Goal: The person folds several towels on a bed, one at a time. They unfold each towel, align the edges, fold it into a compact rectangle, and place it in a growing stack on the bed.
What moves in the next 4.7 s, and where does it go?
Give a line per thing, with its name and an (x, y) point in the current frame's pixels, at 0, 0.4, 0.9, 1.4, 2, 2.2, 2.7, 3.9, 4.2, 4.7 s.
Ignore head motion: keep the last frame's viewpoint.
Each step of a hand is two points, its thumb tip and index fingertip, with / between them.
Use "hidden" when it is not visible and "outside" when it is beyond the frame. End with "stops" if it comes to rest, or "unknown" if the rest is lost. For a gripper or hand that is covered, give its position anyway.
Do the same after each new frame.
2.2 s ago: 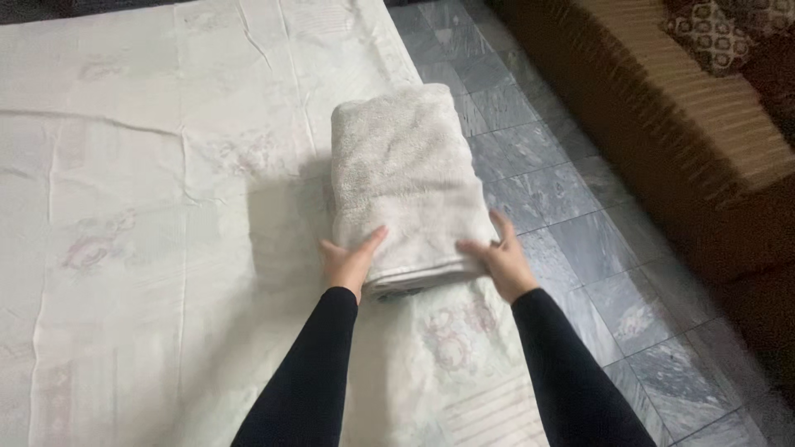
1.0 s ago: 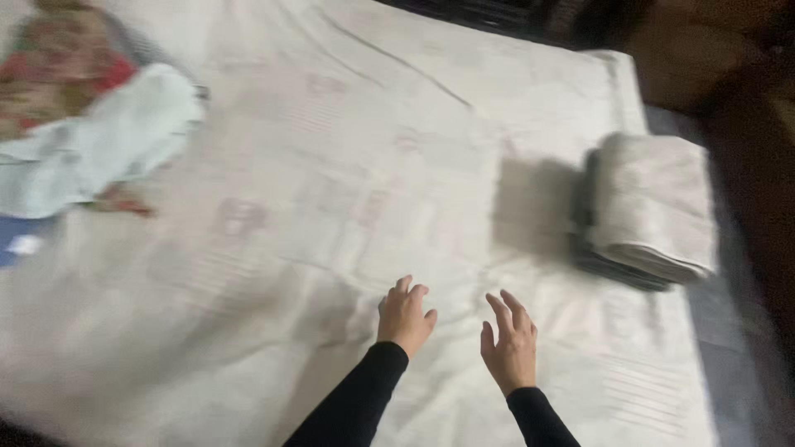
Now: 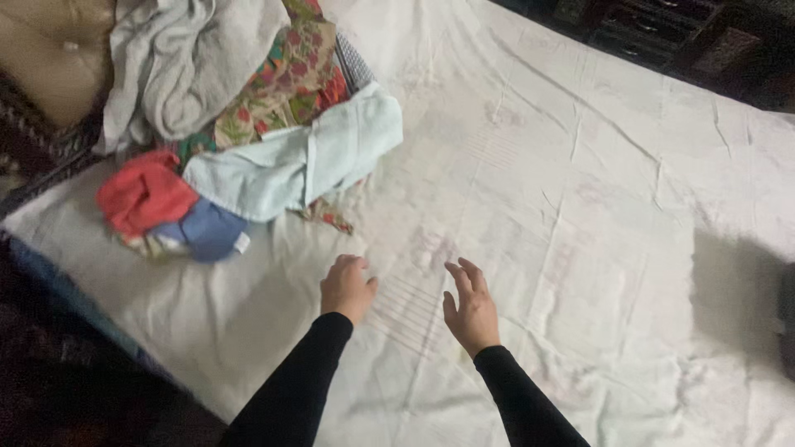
mint green towel: (302, 159) (302, 159) (315, 160) (388, 189) (455, 286) (460, 291) (470, 294) (510, 343) (504, 351) (526, 358)
left hand: (373, 278)/(364, 266) (307, 212)/(299, 202) (306, 203)/(299, 193) (362, 229)/(351, 195) (484, 349)/(483, 295) (479, 327)/(483, 299) (420, 257)/(411, 246) (459, 325)/(454, 318) (392, 277)/(377, 272) (554, 308)/(555, 290)
right hand: (446, 293)/(447, 263) (352, 207)/(374, 185) (354, 176)/(368, 184) (522, 244)/(517, 240) (656, 414)/(685, 411) (617, 377)/(639, 371) (663, 362)/(666, 365) outside/(631, 439) (742, 422)/(736, 424) outside/(679, 423)

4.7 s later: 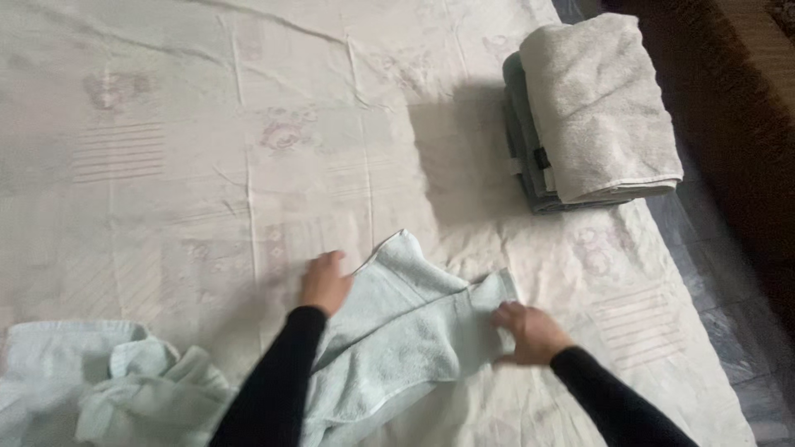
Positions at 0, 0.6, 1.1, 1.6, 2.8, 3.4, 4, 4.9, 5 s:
mint green towel: (325, 385) (366, 370) (358, 366) (369, 365) (328, 366) (361, 310) (339, 334) (344, 364) (325, 391)
left hand: (346, 278)/(338, 255) (413, 263)/(416, 246) (410, 231)/(403, 234) (438, 192)/(430, 185) (318, 373)/(306, 372) (261, 345)/(246, 332) (237, 394)/(232, 374) (197, 382)/(198, 353) (143, 421)/(143, 385)
right hand: (497, 348)/(492, 313) (497, 331)/(490, 318) (486, 314)/(497, 283) (477, 218)/(466, 199) (525, 200)/(531, 191) (672, 200)/(668, 202) (637, 238)/(642, 237) (676, 271)/(677, 272) (679, 296)/(681, 297)

